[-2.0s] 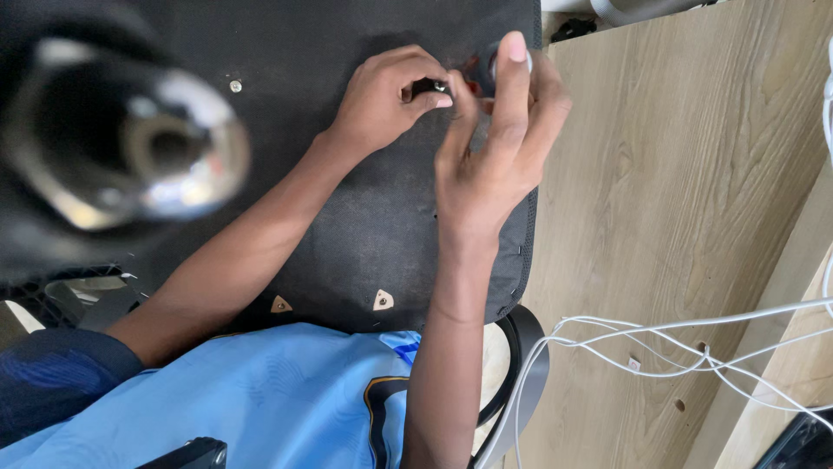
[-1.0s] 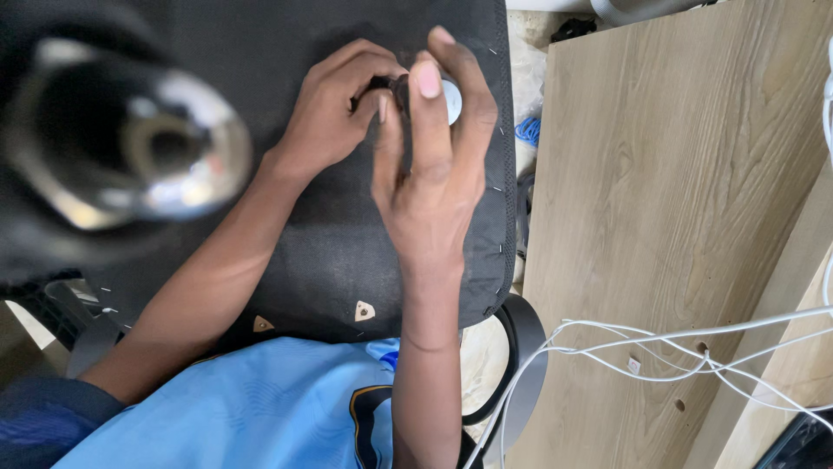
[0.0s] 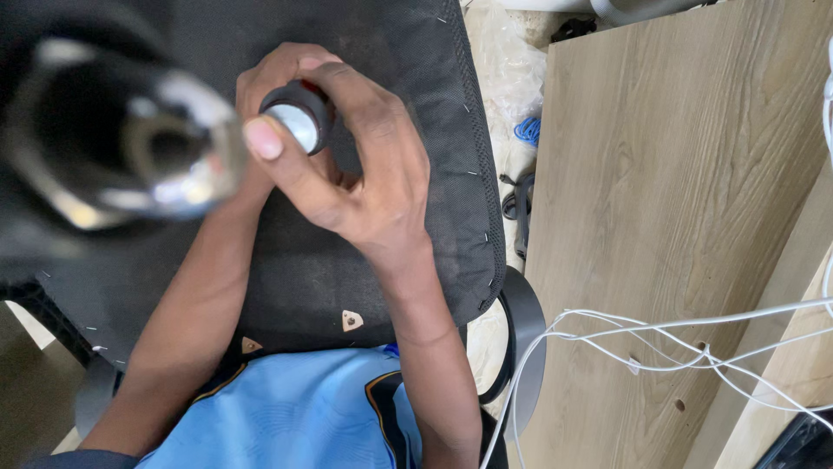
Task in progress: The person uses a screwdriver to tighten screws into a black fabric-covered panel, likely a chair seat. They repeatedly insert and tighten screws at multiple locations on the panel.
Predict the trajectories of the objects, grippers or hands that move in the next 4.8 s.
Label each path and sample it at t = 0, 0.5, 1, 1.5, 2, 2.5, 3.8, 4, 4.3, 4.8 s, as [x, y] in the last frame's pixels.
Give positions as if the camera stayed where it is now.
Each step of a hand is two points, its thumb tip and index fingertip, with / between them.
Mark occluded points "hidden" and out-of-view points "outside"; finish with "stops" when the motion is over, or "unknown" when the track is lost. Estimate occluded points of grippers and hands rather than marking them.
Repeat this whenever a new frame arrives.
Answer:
black fabric-covered chair seat: [260, 163] [271, 161] [267, 187] [271, 209] [254, 191] [249, 187] [269, 162] stops
red and black screwdriver: [302, 111] [479, 48] [448, 90] [426, 136] [353, 107] [349, 84] [390, 123] [380, 120] [393, 120] [395, 119]
silver screw: hidden [349, 89] [349, 89] [349, 89] [336, 112] hidden [357, 98] [349, 93] stops
left hand: [328, 98]/[324, 70] [234, 72]/[209, 38] [120, 92]/[95, 77] [310, 128]/[302, 121] [332, 125]/[323, 107] [330, 128]/[334, 109] [350, 102]/[365, 90] [352, 105]/[354, 89] [370, 111]/[339, 94] [365, 113]/[355, 84]
right hand: [285, 123]/[251, 117] [456, 23]/outside [420, 88]/[456, 66] [412, 137]/[442, 121] [345, 107]/[381, 69] [310, 77]/[364, 24] [377, 101]/[407, 48] [364, 97]/[386, 33] [377, 95]/[406, 37] [378, 95]/[405, 37]

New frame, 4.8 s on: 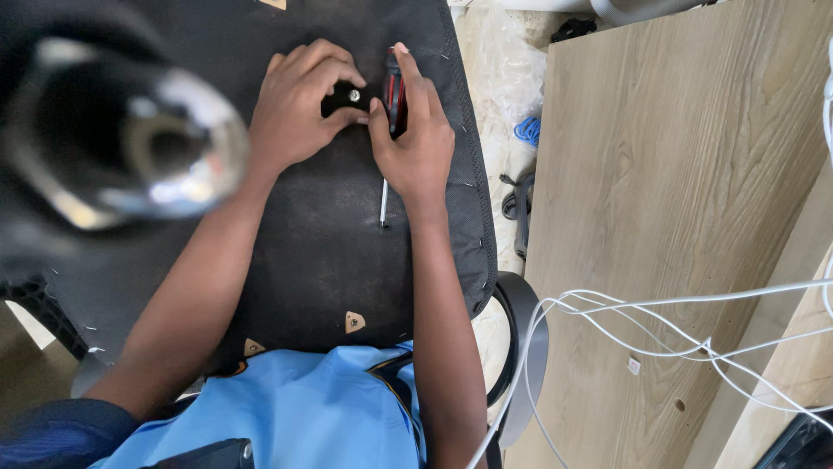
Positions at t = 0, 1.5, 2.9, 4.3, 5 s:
black fabric-covered chair seat: [267, 167] [267, 167] [267, 167] [284, 182] [288, 211]
red and black screwdriver: [393, 125] [410, 126] [422, 127] [470, 152] [487, 198]
silver screw: [354, 95] [372, 91] [369, 59] [386, 71] [422, 138]
left hand: [363, 119]/[353, 90] [385, 103]/[381, 96] [396, 71]/[383, 60] [409, 74]/[421, 54] [445, 141]/[438, 130]
right hand: [376, 101]/[403, 45] [395, 102]/[426, 50] [409, 107]/[443, 52] [463, 121]/[489, 63] [495, 146]/[524, 103]

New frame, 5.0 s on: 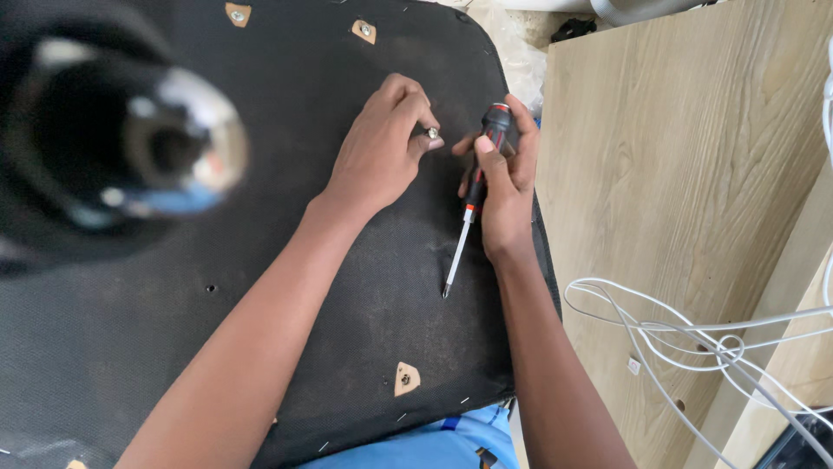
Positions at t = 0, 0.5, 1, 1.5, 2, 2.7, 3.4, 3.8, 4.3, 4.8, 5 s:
black fabric-covered chair seat: [293, 211] [298, 206] [288, 199] [282, 203] [284, 216] [288, 253] [261, 241] [256, 241] [265, 233] [243, 207] [237, 213]
red and black screwdriver: [475, 195] [476, 206] [485, 145] [468, 144] [471, 160] [460, 209] [438, 185] [442, 195] [446, 183] [426, 144] [419, 156]
silver screw: [432, 133] [430, 108] [427, 110] [408, 102] [428, 148] [416, 181] hidden hidden hidden [365, 116] [347, 128]
left hand: [433, 139]/[426, 127] [435, 114]/[432, 101] [425, 103]/[440, 102] [405, 96]/[423, 97] [426, 144]/[441, 137] [421, 188]/[422, 176] [387, 157]/[386, 148] [381, 158]/[389, 154] [393, 149]/[393, 146] [377, 126]/[368, 111] [363, 122]/[367, 114]
right hand: [483, 143]/[509, 101] [478, 142]/[476, 118] [566, 109]/[555, 95] [546, 118]/[552, 103] [527, 147]/[553, 131] [499, 198]/[534, 186] [470, 155]/[515, 137] [475, 157]/[511, 139] [479, 136]/[508, 113] [461, 90]/[496, 65] [450, 109]/[491, 84]

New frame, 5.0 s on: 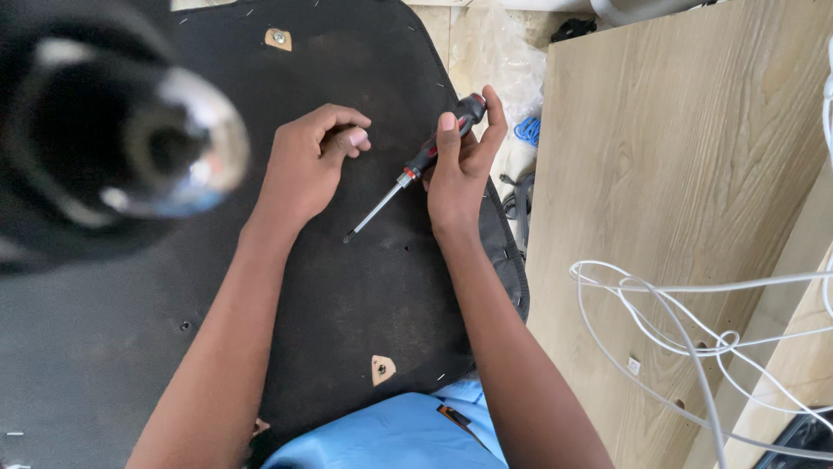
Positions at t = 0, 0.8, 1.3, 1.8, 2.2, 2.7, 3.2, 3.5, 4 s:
black fabric-covered chair seat: [241, 224] [211, 244] [189, 215] [256, 193] [268, 190] [242, 165] [256, 190] [254, 177] [229, 173]
red and black screwdriver: [419, 164] [371, 228] [329, 187] [424, 170] [448, 162] [446, 143] [470, 169] [468, 167] [448, 148]
silver screw: [346, 138] [278, 187] [241, 141] [298, 128] [345, 118] [280, 84] hidden hidden hidden
left hand: [362, 133]/[366, 123] [284, 191]/[285, 178] [244, 143]/[250, 129] [344, 126]/[363, 112] [339, 121]/[360, 116] [307, 84]/[303, 67] [58, 110]/[51, 97] [46, 107]/[43, 95] [29, 106]/[32, 100]
right hand: [449, 117]/[490, 90] [417, 213]/[458, 193] [374, 151]/[421, 125] [483, 149]/[523, 125] [443, 121]/[478, 78] [450, 82]/[498, 42] [476, 114]/[523, 86] [477, 109]/[529, 84] [452, 91]/[498, 61]

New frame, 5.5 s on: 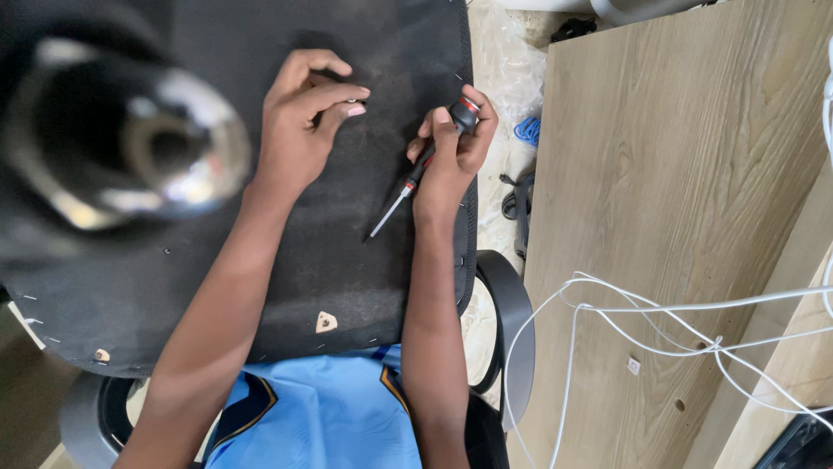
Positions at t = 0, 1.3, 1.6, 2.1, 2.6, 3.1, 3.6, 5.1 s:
black fabric-covered chair seat: [254, 163] [256, 165] [256, 165] [256, 165] [256, 165] [256, 165] [256, 165] [253, 180]
red and black screwdriver: [422, 165] [403, 191] [373, 213] stops
left hand: [353, 101]/[364, 89] [373, 102]/[371, 98] [368, 113]/[369, 99] [350, 104]/[357, 51] [334, 101]/[352, 60] [334, 97]/[354, 69] [337, 97]/[353, 69] [319, 112]/[334, 89]
right hand: [443, 109]/[468, 86] [414, 125]/[427, 106] [391, 150]/[388, 121] [374, 128]/[354, 84] [355, 98]/[369, 93] [351, 95]/[370, 98] [355, 104]/[370, 82] [342, 108]/[359, 96]

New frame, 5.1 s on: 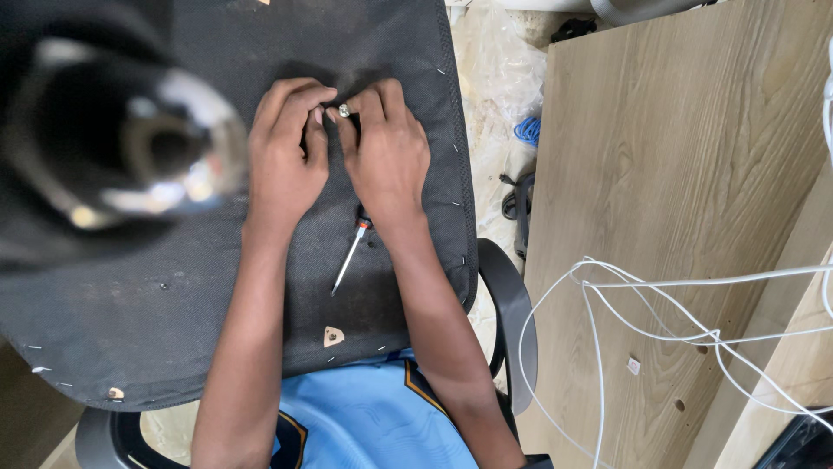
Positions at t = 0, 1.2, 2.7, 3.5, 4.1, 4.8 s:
black fabric-covered chair seat: [247, 185] [252, 178] [253, 166] stops
silver screw: [344, 111] [361, 106] [350, 100] [354, 101] [363, 102] [366, 102]
left hand: [313, 117]/[328, 93] [327, 109]/[344, 73] [311, 100]/[329, 63] [314, 106]/[339, 74] [324, 106]/[347, 75] [327, 103]/[350, 72]
right hand: [336, 112]/[353, 100] [357, 113]/[360, 87] [337, 107]/[353, 83] [341, 108]/[361, 92] [349, 107]/[368, 95] [354, 104]/[367, 92]

